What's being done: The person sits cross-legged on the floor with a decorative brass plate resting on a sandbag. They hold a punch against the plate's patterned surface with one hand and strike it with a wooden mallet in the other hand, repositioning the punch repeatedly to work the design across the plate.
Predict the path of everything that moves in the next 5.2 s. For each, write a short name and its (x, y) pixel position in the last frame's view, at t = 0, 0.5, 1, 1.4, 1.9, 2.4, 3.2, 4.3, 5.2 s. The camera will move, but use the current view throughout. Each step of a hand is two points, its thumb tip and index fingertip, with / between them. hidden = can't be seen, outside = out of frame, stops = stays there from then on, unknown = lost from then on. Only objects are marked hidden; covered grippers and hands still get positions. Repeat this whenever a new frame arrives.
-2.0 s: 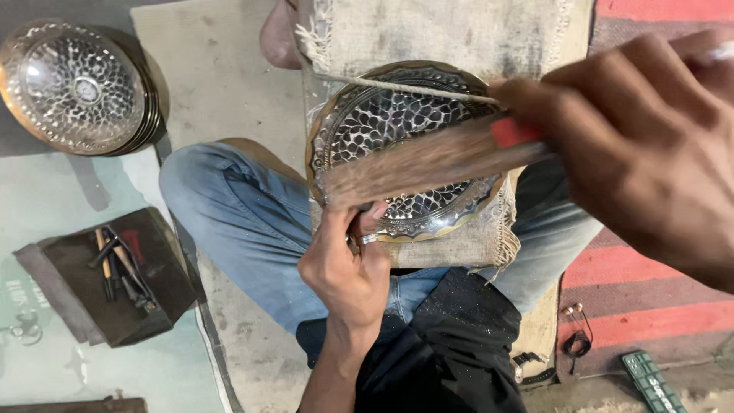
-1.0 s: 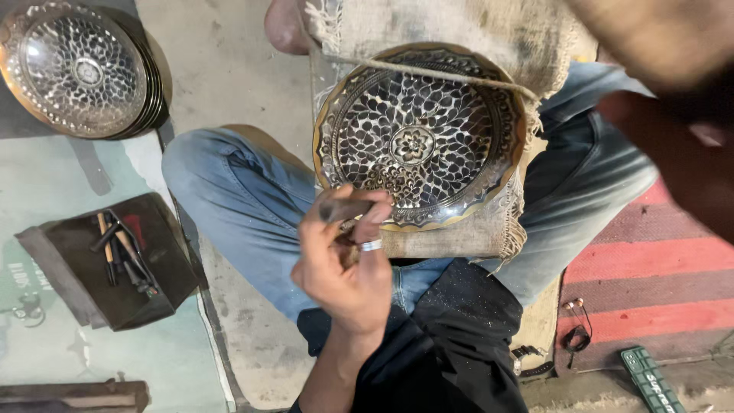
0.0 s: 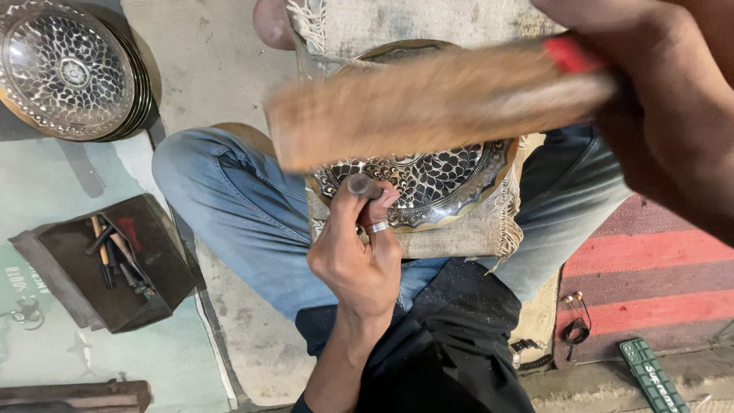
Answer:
wooden mallet with red tape: (470, 101) (470, 135) (469, 118) (477, 145) (615, 53) (721, 86) (620, 201) stops
dark metal punch: (367, 187) (371, 191) (370, 187) (375, 193) (365, 184) (291, 225) (288, 213) (295, 219) (369, 184)
left hand: (375, 199)/(367, 176) (371, 209)/(367, 179) (374, 213)/(374, 183) (374, 211)/(372, 177) (374, 191)/(365, 172) (327, 208)/(298, 213) (328, 200)/(293, 203) (336, 205)/(298, 199) (397, 191)/(373, 175)
right hand: (544, 53)/(526, 9) (576, 107)/(516, 61) (566, 128)/(540, 67) (560, 102)/(514, 61) (582, 101)/(607, 48) (643, 132)/(667, 147) (579, 107)/(678, 78) (558, 107)/(600, 80) (559, 241)/(629, 224)

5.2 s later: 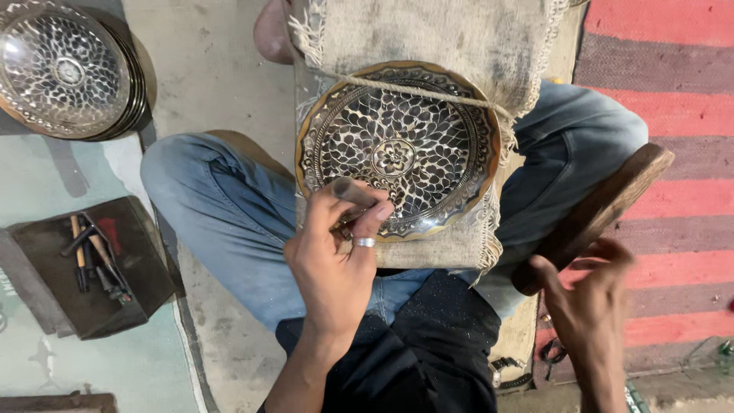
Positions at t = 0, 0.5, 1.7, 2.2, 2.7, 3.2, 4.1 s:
wooden mallet with red tape: (593, 218) (602, 167) (491, 148) (486, 153) (527, 137) (638, 197) (638, 219)
dark metal punch: (358, 195) (372, 193) (370, 198) (372, 192) (356, 209) (447, 196) (450, 203)
left hand: (384, 204)/(362, 187) (375, 199)/(374, 180) (368, 213)/(369, 179) (366, 209)/(371, 182) (368, 201)/(365, 183) (401, 190)/(458, 186) (400, 189)/(458, 190)
right hand: (539, 260)/(604, 246) (594, 203)/(615, 156) (569, 138)/(533, 96) (579, 151)/(539, 104) (576, 154)/(588, 104) (556, 260)/(597, 211) (555, 254)/(613, 231)

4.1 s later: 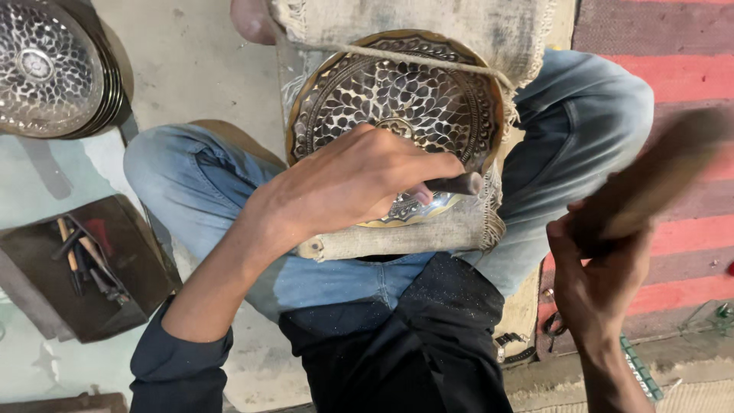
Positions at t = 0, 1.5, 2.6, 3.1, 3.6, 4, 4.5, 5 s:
wooden mallet with red tape: (642, 189) (525, 199) (647, 104) (533, 125) (684, 120) (580, 195) (610, 185) (547, 195)
dark metal punch: (450, 184) (449, 185) (368, 174) (373, 184) (444, 172) (446, 185) stops
left hand: (397, 172)/(457, 169) (394, 179)/(454, 171) (381, 186)/(372, 171) (371, 191)/(378, 177) (399, 179)/(452, 156) (405, 174)/(455, 173) (401, 175)/(451, 168) (399, 173)/(451, 169)
right hand: (557, 229)/(615, 202) (526, 223)/(555, 209) (611, 168)/(657, 133) (589, 137)/(591, 81) (599, 204)/(643, 177) (548, 230)/(600, 200) (548, 218)/(590, 205) (539, 215)/(567, 184)

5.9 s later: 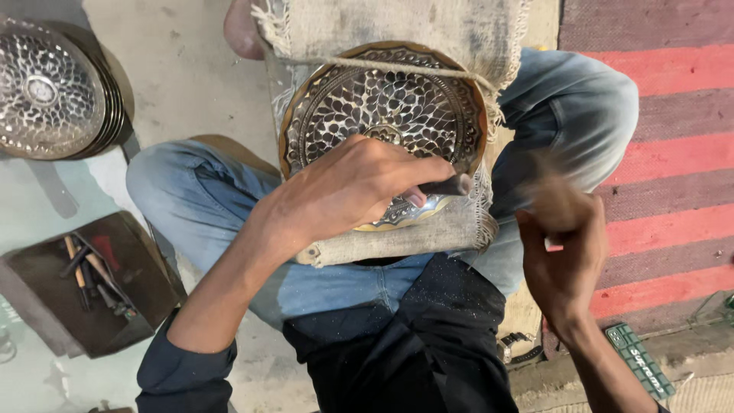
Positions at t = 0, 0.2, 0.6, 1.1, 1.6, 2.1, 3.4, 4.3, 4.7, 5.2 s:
wooden mallet with red tape: (555, 201) (597, 197) (606, 186) (653, 207) (573, 185) (595, 193) (547, 187) (535, 169) (616, 157) (544, 165)
dark metal punch: (442, 186) (442, 185) (441, 178) (441, 180) (441, 178) (442, 178) (443, 179) (433, 171) stops
left hand: (396, 178)/(447, 175) (399, 174)/(450, 173) (390, 170)/(447, 165) (394, 167)/(444, 168) (399, 171)/(447, 164) (400, 173)/(448, 166) (393, 167)/(447, 163) (391, 163)/(433, 151) stops
right hand: (528, 214)/(560, 190) (525, 216)/(557, 194) (536, 221)/(580, 196) (538, 203)/(585, 186) (536, 202)/(582, 191) (534, 200)/(569, 185) (523, 197)/(561, 173) (545, 190)/(569, 158) (557, 178)/(610, 138) (533, 178)/(566, 147)

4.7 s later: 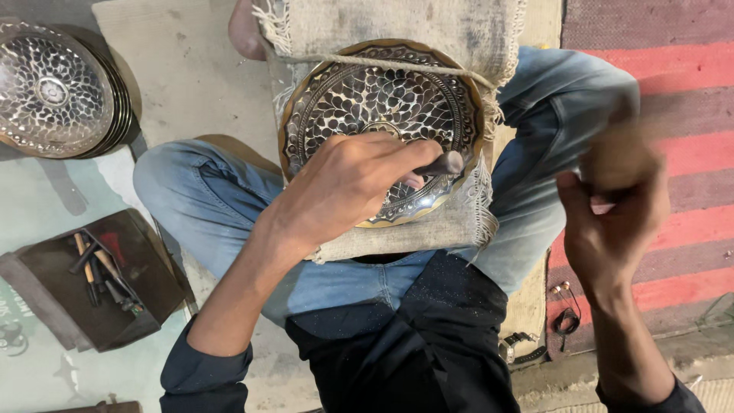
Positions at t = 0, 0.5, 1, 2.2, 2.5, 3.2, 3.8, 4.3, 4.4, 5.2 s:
wooden mallet with red tape: (619, 155) (546, 164) (588, 154) (546, 158) (658, 131) (687, 47) (581, 48) (531, 86) (549, 67) (571, 51)
dark metal punch: (436, 165) (437, 167) (441, 167) (434, 170) (398, 129) (389, 153) stops
left hand: (395, 164)/(434, 145) (391, 166)/(431, 150) (392, 166)/(435, 147) (387, 160)/(443, 154) (388, 150)/(406, 108) (379, 170)/(389, 129) (367, 180)/(380, 130) (369, 170)/(384, 134) (367, 174)/(382, 135) (370, 170)/(389, 131)
right hand: (560, 177)/(613, 136) (535, 177)/(569, 145) (534, 174)/(559, 145) (543, 184)/(566, 151) (588, 162)/(634, 106) (601, 111)/(660, 49) (591, 61)/(603, 14) (575, 71)/(563, 42) (567, 74)/(568, 38) (573, 91)/(556, 68)

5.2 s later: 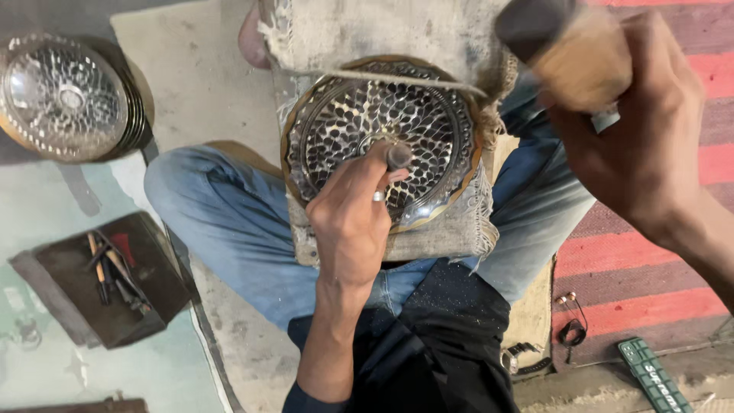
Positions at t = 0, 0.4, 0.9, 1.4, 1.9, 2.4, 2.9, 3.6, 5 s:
wooden mallet with red tape: (576, 60) (667, 45) (681, 46) (534, 90) (526, 95) (509, 101) (493, 119) (494, 117) (528, 107)
dark metal punch: (397, 158) (395, 152) (376, 178) (383, 171) (382, 171) (386, 172) (387, 177) (388, 173) (403, 172)
left hand: (374, 176)/(392, 138) (369, 181)/(389, 132) (382, 170)/(383, 150) (379, 188)/(381, 161) (375, 197)/(382, 162) (378, 190)/(385, 162) (376, 190)/(382, 156) (382, 184)/(386, 156) (394, 188)/(404, 155)
right hand: (579, 100)/(560, 77) (567, 90)/(589, 96) (596, 101)/(615, 77) (591, 104)/(603, 65) (589, 65)/(582, 23) (576, 93)/(550, 62) (559, 103)/(544, 70) (562, 109)/(561, 79) (562, 121)/(541, 93)

